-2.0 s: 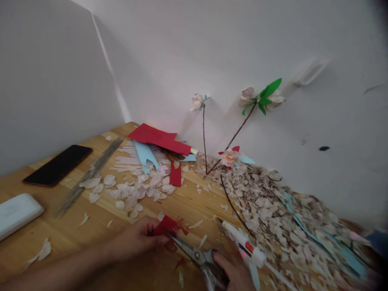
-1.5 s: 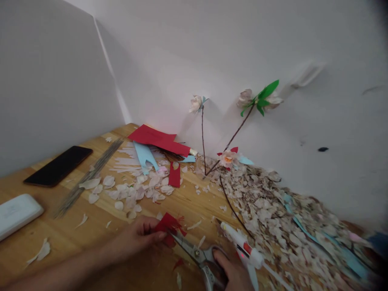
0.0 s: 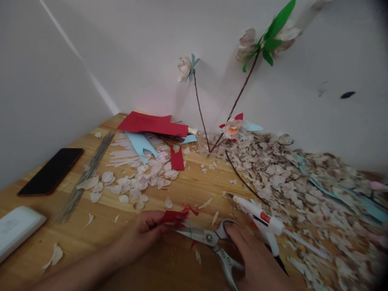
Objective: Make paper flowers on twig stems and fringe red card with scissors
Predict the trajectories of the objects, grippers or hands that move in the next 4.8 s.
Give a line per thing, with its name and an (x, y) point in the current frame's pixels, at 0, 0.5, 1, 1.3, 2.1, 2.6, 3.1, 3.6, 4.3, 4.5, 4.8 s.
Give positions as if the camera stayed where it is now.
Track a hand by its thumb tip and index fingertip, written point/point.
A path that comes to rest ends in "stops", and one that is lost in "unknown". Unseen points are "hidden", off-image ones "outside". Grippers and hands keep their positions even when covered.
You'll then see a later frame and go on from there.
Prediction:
right hand: (235, 268)/(221, 232) (227, 265)/(220, 246) (231, 267)/(226, 253) (233, 265)/(230, 254) (232, 264)/(222, 239) (234, 269)/(221, 242) (231, 264)/(224, 251) (232, 270)/(227, 253) (230, 266)/(230, 255) (231, 264)/(226, 250) (232, 266)/(220, 235)

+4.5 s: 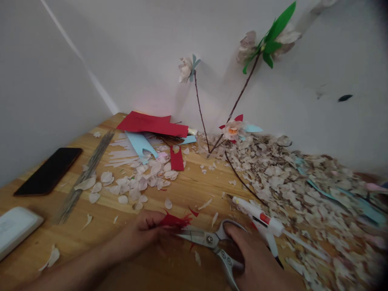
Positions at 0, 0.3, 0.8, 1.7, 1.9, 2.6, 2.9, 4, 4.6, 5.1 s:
left hand: (175, 231)/(184, 225) (174, 223)/(183, 222) (175, 225)/(182, 223) (175, 231)/(184, 223) (175, 231)/(184, 226) (175, 232)/(184, 226) (174, 230)/(182, 228) (172, 236)/(184, 231) (176, 232)/(185, 225) (175, 233)/(182, 234)
right hand: (231, 265)/(225, 251) (231, 267)/(219, 236) (238, 270)/(218, 240) (233, 267)/(227, 253) (233, 267)/(230, 254) (232, 265)/(226, 250) (230, 268)/(221, 240) (234, 271)/(222, 251) (233, 266)/(226, 256) (239, 266)/(227, 256)

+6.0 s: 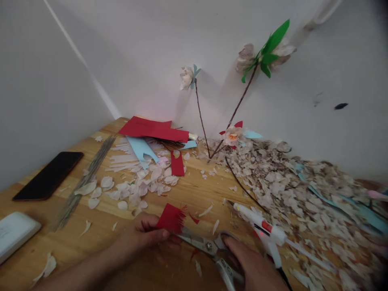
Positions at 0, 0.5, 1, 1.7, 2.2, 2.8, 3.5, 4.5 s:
left hand: (171, 234)/(178, 233) (172, 235)/(178, 238) (172, 238)/(179, 237) (171, 238)/(180, 235) (172, 237)/(180, 236) (171, 238)/(177, 242) (172, 238)/(179, 241) (174, 231)/(181, 232)

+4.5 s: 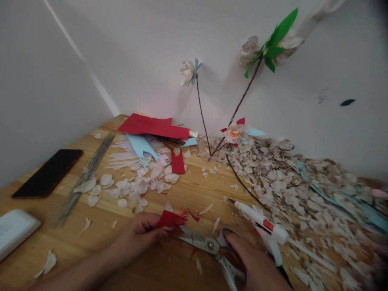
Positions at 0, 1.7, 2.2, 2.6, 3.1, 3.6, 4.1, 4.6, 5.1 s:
left hand: (174, 229)/(181, 230) (174, 237)/(182, 238) (174, 234)/(182, 231) (177, 231)/(185, 222) (175, 230)/(183, 223) (176, 233)/(184, 222) (176, 228)/(182, 228) (176, 229)/(184, 223) (175, 232)/(183, 226)
right hand: (229, 277)/(218, 240) (238, 282)/(222, 261) unknown

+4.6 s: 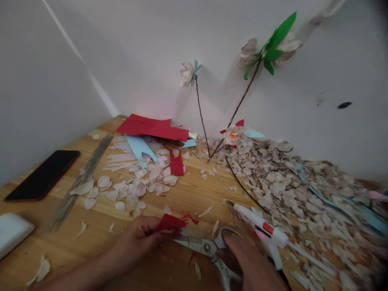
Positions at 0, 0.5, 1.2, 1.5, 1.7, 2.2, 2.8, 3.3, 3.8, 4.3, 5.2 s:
left hand: (175, 233)/(183, 226) (174, 237)/(182, 230) (175, 243)/(180, 247) (174, 233)/(179, 237) (177, 236)/(182, 236) (176, 241)/(184, 234) (173, 244)/(181, 243) (173, 239)/(181, 234) (175, 236)/(182, 234) (176, 235)/(181, 237) (175, 240)/(183, 237)
right hand: (231, 278)/(218, 239) (231, 281)/(220, 258) (239, 281)/(228, 268) (235, 281)/(219, 246) (233, 280)/(218, 244) (226, 279)/(217, 255) (237, 284)/(225, 267) (231, 287)/(219, 252) (234, 284)/(218, 250) (236, 285)/(217, 248) (238, 283)/(227, 267)

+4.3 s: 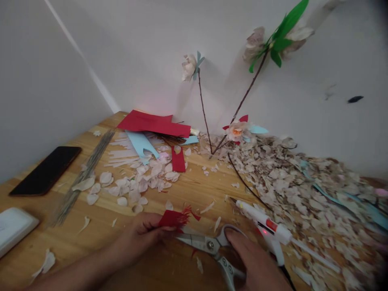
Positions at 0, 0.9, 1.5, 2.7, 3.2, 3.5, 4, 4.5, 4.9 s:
left hand: (178, 230)/(183, 232) (177, 235)/(185, 232) (177, 237)/(183, 234) (175, 235)/(181, 232) (175, 236)/(182, 232) (174, 238)/(181, 234) (174, 237)/(179, 238) (174, 231)/(178, 231) (175, 235)/(181, 230)
right hand: (237, 279)/(219, 243) (240, 277)/(229, 262) (243, 282)/(231, 268) (234, 282)/(219, 252) (230, 281)/(217, 253) (232, 280)/(221, 259) (244, 283)/(227, 263) (234, 275)/(222, 254) (236, 281)/(224, 257)

